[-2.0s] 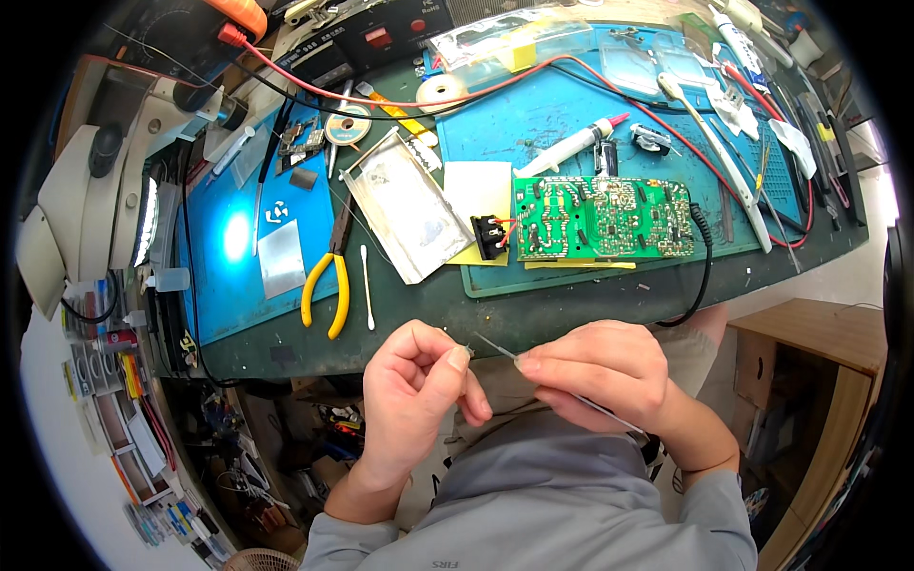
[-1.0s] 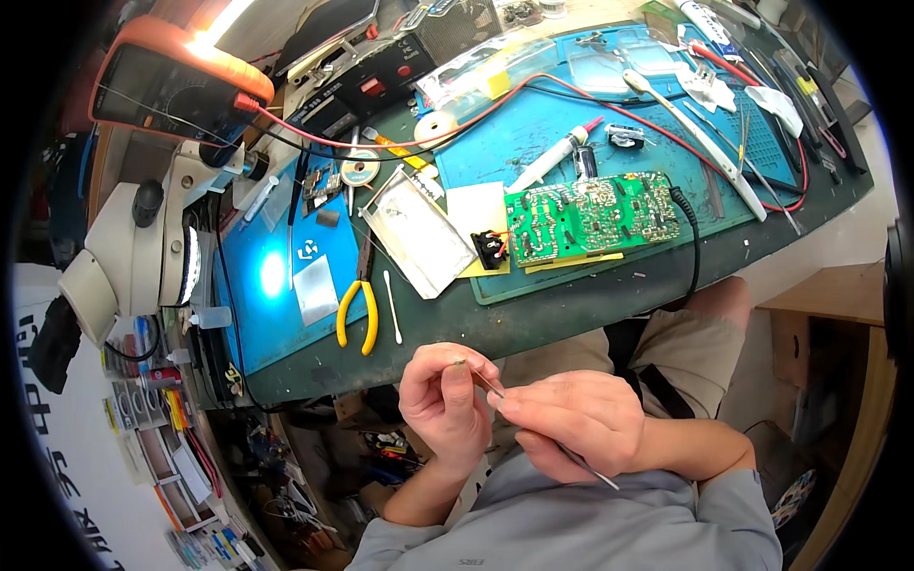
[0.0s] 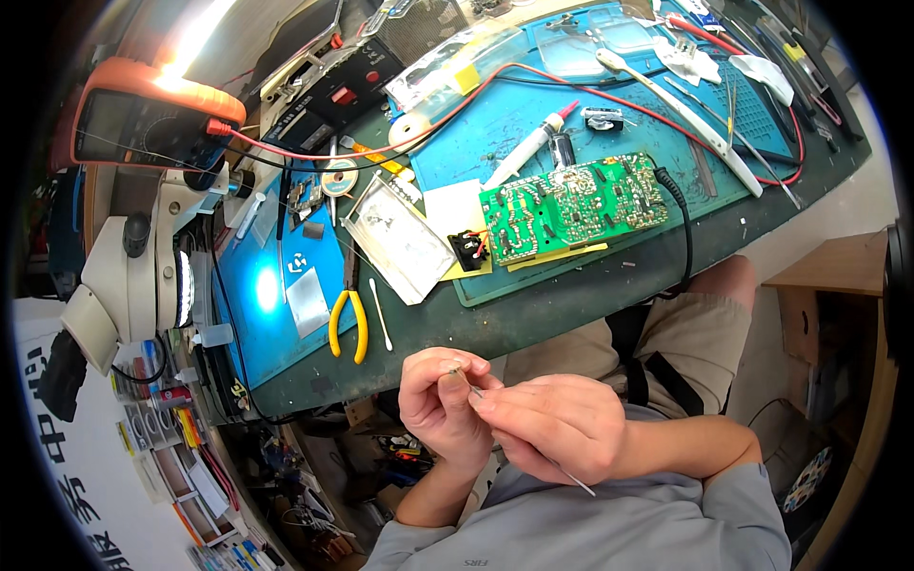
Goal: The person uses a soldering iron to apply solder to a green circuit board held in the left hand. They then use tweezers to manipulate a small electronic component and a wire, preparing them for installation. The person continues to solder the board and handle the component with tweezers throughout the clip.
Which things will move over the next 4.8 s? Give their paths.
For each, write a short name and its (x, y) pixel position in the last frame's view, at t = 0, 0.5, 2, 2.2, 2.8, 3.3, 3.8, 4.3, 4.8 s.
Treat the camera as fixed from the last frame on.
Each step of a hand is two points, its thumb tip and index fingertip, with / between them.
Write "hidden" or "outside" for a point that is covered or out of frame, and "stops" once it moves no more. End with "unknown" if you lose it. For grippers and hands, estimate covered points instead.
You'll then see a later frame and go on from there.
metal scalpel: (523, 435) (522, 436) (558, 409) (558, 401) (574, 378) (563, 397) (559, 402) (563, 409) (562, 389)
tiny blue-green electronic component: (456, 370) (455, 370) (504, 388) (505, 384) (490, 367) (487, 355) stops
left hand: (451, 376)/(457, 365) (448, 376)/(456, 366) (500, 389)/(495, 379) (495, 387)/(494, 377) (476, 372)/(488, 366) (477, 362)/(477, 364) (475, 363)/(476, 366) (482, 370)/(478, 369) (474, 359)/(476, 357)
right hand: (505, 417)/(489, 402) (505, 418)/(488, 406) (516, 395)/(532, 398) (519, 389)/(529, 388) (530, 405)/(525, 369) (538, 400)/(529, 378) (537, 398)/(525, 383) (540, 399)/(527, 384) (537, 389)/(528, 369)

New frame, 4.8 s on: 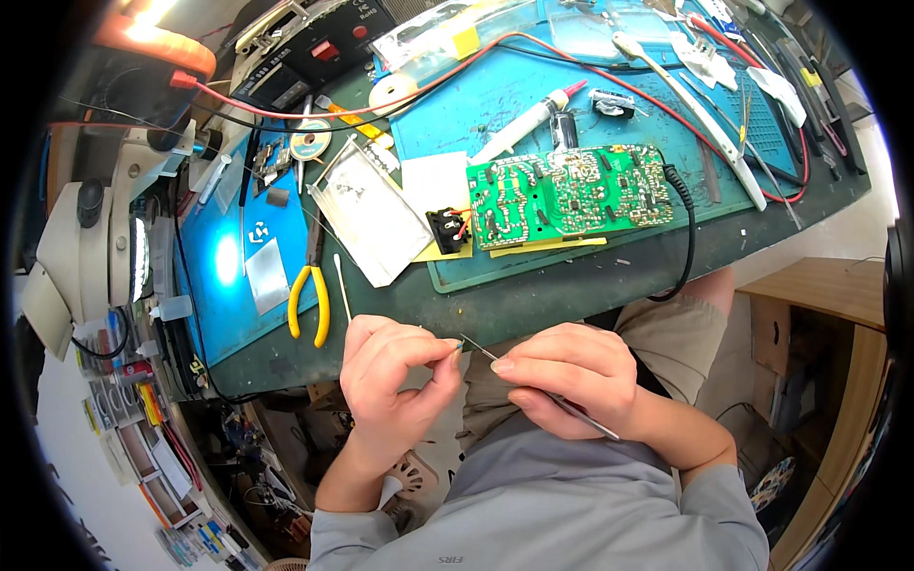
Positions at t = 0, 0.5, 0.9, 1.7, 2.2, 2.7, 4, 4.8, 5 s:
tiny blue-green electronic component: (460, 347) (465, 343) (464, 345) (463, 344) (463, 344) (463, 344) (441, 344) (477, 404) (475, 402)
left hand: (445, 348)/(448, 348) (447, 351)/(452, 346) (445, 353)/(452, 346) (447, 355)/(452, 345) (447, 353)/(451, 345) (445, 354)/(450, 347) (436, 349)/(431, 347) (467, 408)/(462, 399) (470, 405)/(462, 394)
right hand: (513, 387)/(506, 366) (515, 384)/(507, 365) (519, 380)/(508, 362) (521, 378)/(505, 361) (517, 380)/(507, 360) (522, 379)/(512, 359) (512, 383)/(507, 355) (487, 403)/(490, 380) (486, 406)/(485, 388)

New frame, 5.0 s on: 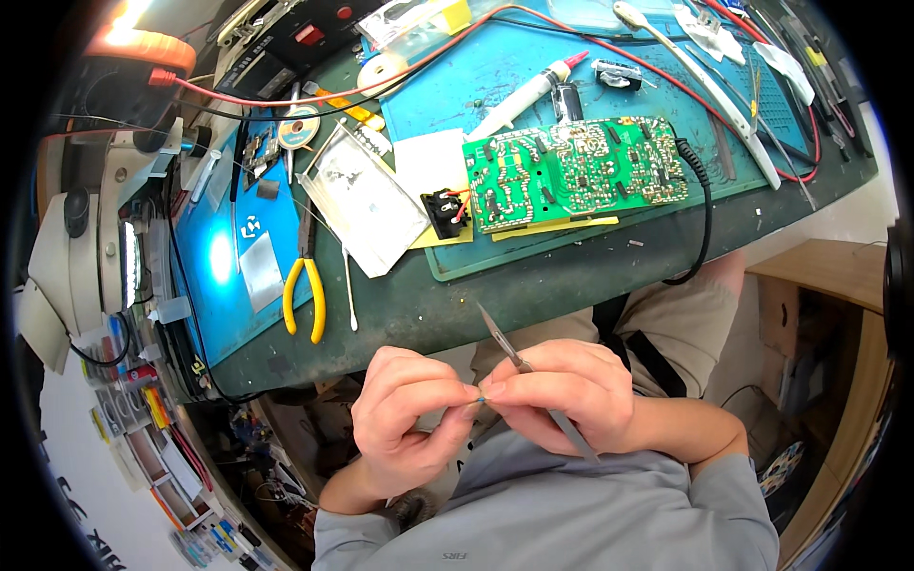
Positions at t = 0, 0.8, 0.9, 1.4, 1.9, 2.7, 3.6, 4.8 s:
metal scalpel: (537, 383) (528, 370) (535, 384) (523, 402) (525, 400) (533, 401) (530, 398) (520, 383)
tiny blue-green electronic component: (481, 397) (454, 349) (449, 344) (450, 345) (450, 347) (456, 347) (454, 345) (467, 389)
left hand: (476, 399)/(467, 388) (442, 364)/(414, 329) (431, 352)/(403, 317) (433, 355)/(399, 315) (436, 358)/(406, 324) (446, 356)/(438, 356) (445, 354)/(430, 353) (452, 391)/(427, 390)
right hand: (492, 400)/(491, 383) (490, 407)/(471, 363) (508, 422)/(486, 373) (505, 400)/(498, 379) (507, 399)/(498, 376) (517, 395)/(503, 376) (520, 392)/(505, 373) (489, 388)/(488, 381)

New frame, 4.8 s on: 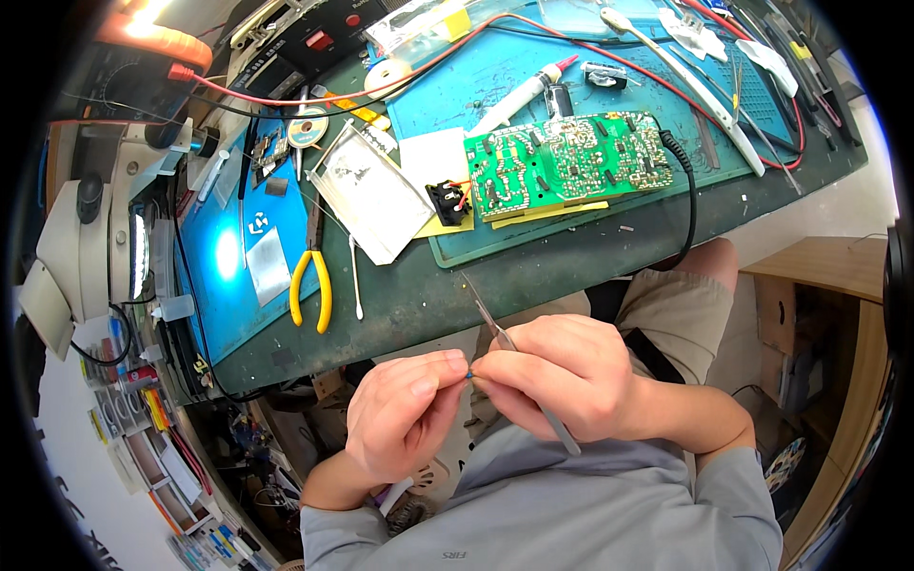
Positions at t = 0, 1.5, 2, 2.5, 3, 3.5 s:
metal scalpel: (521, 365) (525, 371) (528, 377) (529, 373) (532, 371) (505, 378)
tiny blue-green electronic component: (470, 373) (473, 382) (478, 390) (478, 379) (440, 324) (438, 324)
left hand: (455, 378)/(432, 368) (465, 389)/(401, 348) (467, 394)/(408, 362) (467, 389)/(413, 357) (433, 336)/(379, 281) (430, 332)/(380, 275)
right hand: (491, 373)/(490, 363) (486, 382)/(494, 369) (494, 387)/(503, 376) (492, 380)/(501, 369) (502, 402)/(493, 358) (489, 385)/(483, 362)

